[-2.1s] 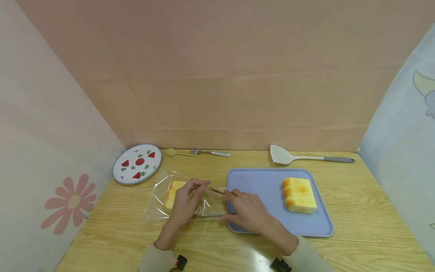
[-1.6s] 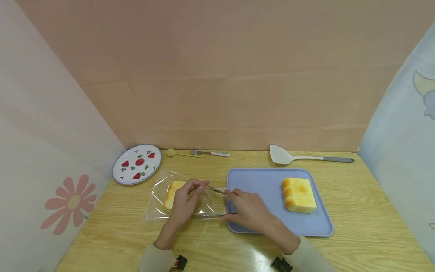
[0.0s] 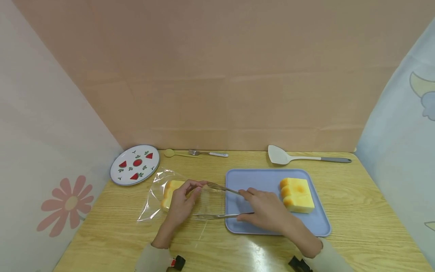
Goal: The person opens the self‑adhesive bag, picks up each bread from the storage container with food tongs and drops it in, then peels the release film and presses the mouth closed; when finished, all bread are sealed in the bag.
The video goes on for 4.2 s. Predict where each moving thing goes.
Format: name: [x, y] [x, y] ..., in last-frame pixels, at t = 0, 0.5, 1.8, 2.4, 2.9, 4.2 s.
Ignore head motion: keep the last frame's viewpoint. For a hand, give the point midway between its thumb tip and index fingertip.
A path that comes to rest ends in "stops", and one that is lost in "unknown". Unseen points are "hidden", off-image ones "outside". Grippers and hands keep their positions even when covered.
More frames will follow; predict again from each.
metal food tongs: [231, 203] [240, 203] [274, 195] [296, 194] [314, 195] [323, 201]
right hand: [241, 208] [249, 208] [286, 201] [309, 199] [328, 203] [340, 207]

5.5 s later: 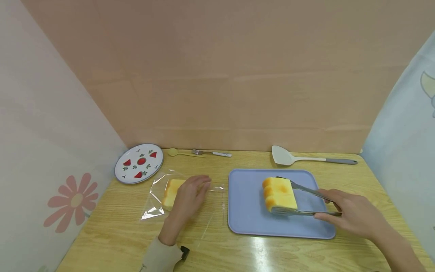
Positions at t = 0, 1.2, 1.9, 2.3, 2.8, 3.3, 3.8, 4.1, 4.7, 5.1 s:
metal food tongs: [308, 202] [263, 205] [251, 203] [248, 198] [248, 196] [250, 194] [250, 193] [250, 192] [246, 198] [245, 203]
yellow bread slice: [280, 194] [238, 204] [227, 201] [225, 195] [225, 192] [227, 189] [227, 188] [226, 187] [223, 191] [222, 195]
left hand: [213, 184] [208, 182] [206, 181] [206, 181] [207, 188] [208, 190] [208, 193] [206, 187] stops
right hand: [322, 208] [274, 209] [263, 206] [262, 203] [261, 200] [262, 197] [263, 196] [261, 197] [258, 204] [258, 209]

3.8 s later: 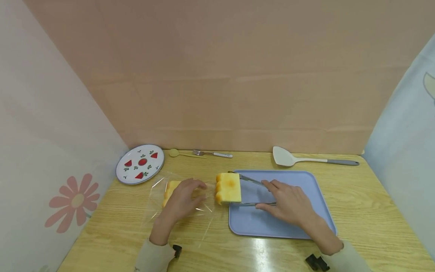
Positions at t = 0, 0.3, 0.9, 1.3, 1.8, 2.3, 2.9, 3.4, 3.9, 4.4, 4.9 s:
metal food tongs: [251, 193] [251, 193] [247, 199] [246, 204] [248, 205] [249, 210] [250, 208] [253, 209] [247, 207] [246, 203] [247, 201]
yellow bread slice: [228, 189] [227, 188] [223, 192] [223, 196] [224, 199] [225, 207] [226, 206] [229, 207] [223, 206] [224, 200] [225, 198]
left hand: [209, 194] [207, 188] [204, 182] [205, 185] [206, 189] [206, 184] [206, 188] [205, 192] [202, 191] [204, 196] [206, 203]
right hand: [264, 197] [262, 197] [259, 205] [259, 210] [261, 210] [262, 214] [263, 212] [266, 212] [260, 210] [260, 205] [260, 204]

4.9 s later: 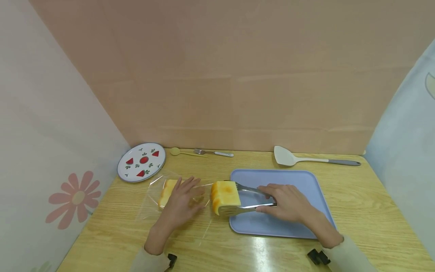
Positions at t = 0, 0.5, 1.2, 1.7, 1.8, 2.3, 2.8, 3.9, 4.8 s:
metal food tongs: [248, 200] [249, 200] [250, 200] [252, 200] [252, 201] [249, 212] [243, 206] [238, 203] [238, 203]
yellow bread slice: [226, 197] [227, 197] [228, 197] [229, 197] [228, 198] [224, 213] [221, 205] [219, 200] [216, 202]
left hand: [207, 201] [204, 201] [200, 205] [201, 200] [201, 200] [202, 203] [202, 209] [198, 204] [199, 196]
right hand: [261, 203] [263, 202] [264, 203] [265, 203] [265, 204] [261, 210] [257, 205] [254, 205] [251, 205]

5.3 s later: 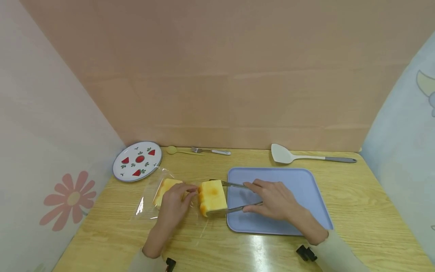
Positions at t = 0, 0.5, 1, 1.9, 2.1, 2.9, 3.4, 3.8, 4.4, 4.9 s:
metal food tongs: [236, 198] [234, 194] [230, 200] [231, 205] [229, 204] [227, 205] [226, 203] [224, 205] [220, 205] [219, 205]
yellow bread slice: [213, 198] [213, 192] [208, 198] [207, 205] [205, 203] [201, 204] [198, 202] [197, 202] [193, 201] [193, 200]
right hand: [247, 200] [247, 198] [242, 205] [246, 208] [244, 208] [240, 209] [238, 208] [236, 209] [230, 211] [228, 210]

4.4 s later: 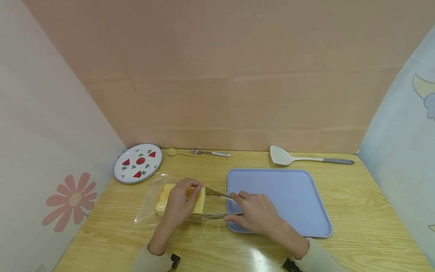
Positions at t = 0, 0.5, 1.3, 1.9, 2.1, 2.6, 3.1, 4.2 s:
metal food tongs: [220, 206] [219, 205] [219, 204] [226, 202] [230, 202] [246, 199] [264, 197] [312, 194]
right hand: [230, 211] [228, 210] [228, 209] [237, 208] [242, 207] [257, 205] [276, 204] [327, 205]

